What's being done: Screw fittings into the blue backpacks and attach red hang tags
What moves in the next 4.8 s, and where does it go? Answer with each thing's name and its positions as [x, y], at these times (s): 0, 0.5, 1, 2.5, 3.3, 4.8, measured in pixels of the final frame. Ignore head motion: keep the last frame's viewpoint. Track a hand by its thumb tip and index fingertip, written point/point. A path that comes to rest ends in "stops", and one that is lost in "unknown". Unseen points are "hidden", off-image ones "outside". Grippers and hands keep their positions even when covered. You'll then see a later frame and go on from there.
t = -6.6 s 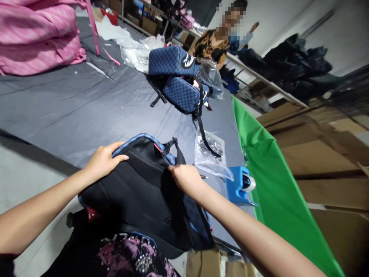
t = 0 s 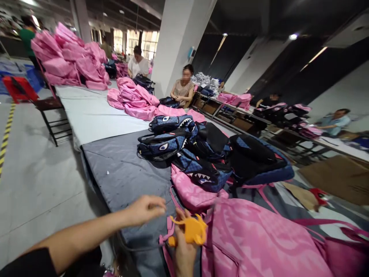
orange air blow gun: [193, 230] [169, 206] [149, 186] [132, 150] [124, 158] [97, 204]
blue checkered shark backpack: [161, 146] [157, 133] [121, 150] [111, 141] [115, 145] hidden
left hand: [165, 210]/[167, 205] [157, 143]/[162, 141] [108, 194]/[116, 191] [109, 159]/[115, 153] [113, 157]/[118, 154] unknown

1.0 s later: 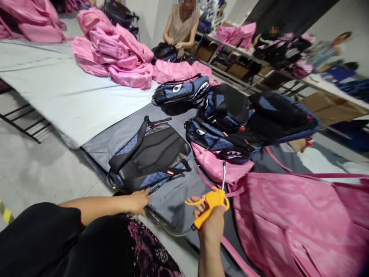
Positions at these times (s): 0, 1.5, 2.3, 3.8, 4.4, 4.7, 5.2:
orange air blow gun: [213, 202] [165, 151] [160, 167] [146, 224] [142, 206] [142, 206] [146, 214]
blue checkered shark backpack: [151, 156] [132, 145] [139, 149] hidden [147, 149] [144, 149] [142, 148]
left hand: [148, 205]/[153, 197] [129, 162]/[132, 152] [132, 158]/[136, 151] unknown
right hand: [222, 203]/[204, 197] [157, 155]/[162, 166] [156, 168]/[159, 181] [144, 228]/[147, 234] [135, 209]/[143, 212] [137, 208]/[143, 212] [138, 219]/[140, 222]

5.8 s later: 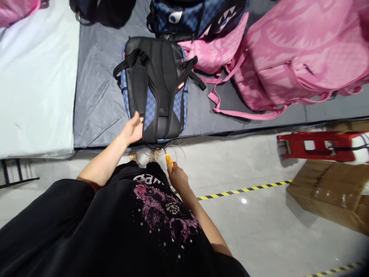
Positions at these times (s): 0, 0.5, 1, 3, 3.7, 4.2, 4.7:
orange air blow gun: [170, 162] [171, 160] [179, 156] [167, 93] [156, 125] [161, 123] [181, 107]
blue checkered shark backpack: [155, 91] [157, 92] [140, 90] [137, 95] [142, 95] [147, 95] [145, 75]
left hand: [141, 115]/[153, 123] [164, 133]/[175, 114] [165, 150]/[162, 144] [128, 55]/[123, 75] [150, 51]/[138, 72] [167, 54]/[152, 70] [168, 120]/[171, 116]
right hand: [169, 167]/[170, 169] [170, 165]/[171, 165] [178, 160]/[177, 157] [162, 99]/[169, 98] [161, 117]/[153, 127] [165, 121]/[158, 131] [159, 98]/[167, 103]

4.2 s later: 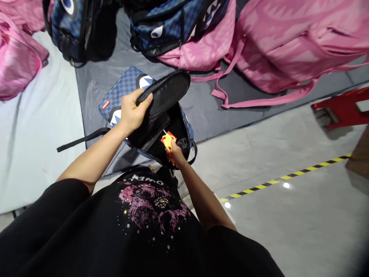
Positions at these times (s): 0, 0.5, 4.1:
orange air blow gun: [168, 142] [185, 124] [188, 107]
blue checkered shark backpack: [147, 119] [37, 156] [37, 156]
blue checkered shark backpack: [80, 28] [80, 28] [106, 90]
left hand: [156, 93]/[145, 107] [174, 158]/[176, 150] [147, 127]/[139, 117]
right hand: [171, 138]/[166, 150] [159, 120]/[169, 123] [182, 109]/[182, 111]

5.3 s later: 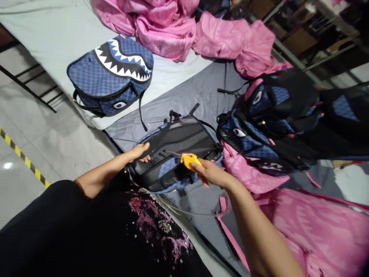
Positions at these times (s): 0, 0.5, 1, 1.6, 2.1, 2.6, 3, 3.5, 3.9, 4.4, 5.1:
orange air blow gun: [190, 161] [187, 159] [184, 157] [219, 198] [219, 190] [174, 203] [172, 193] [186, 191] [186, 191] [185, 191] [184, 183]
blue checkered shark backpack: [176, 154] [175, 154] [178, 149] [183, 150] [190, 155] [194, 153] [198, 153] [202, 150] [203, 147] [205, 144] [202, 147]
left hand: [152, 141]/[152, 151] [160, 153]/[157, 159] [151, 137]/[157, 148] [175, 173]/[178, 163] [181, 169]/[182, 162] [161, 148]/[163, 148] [167, 145]/[171, 153] [167, 141]/[173, 150] [168, 137]/[178, 148] [169, 137]/[177, 148] [175, 145]/[177, 153]

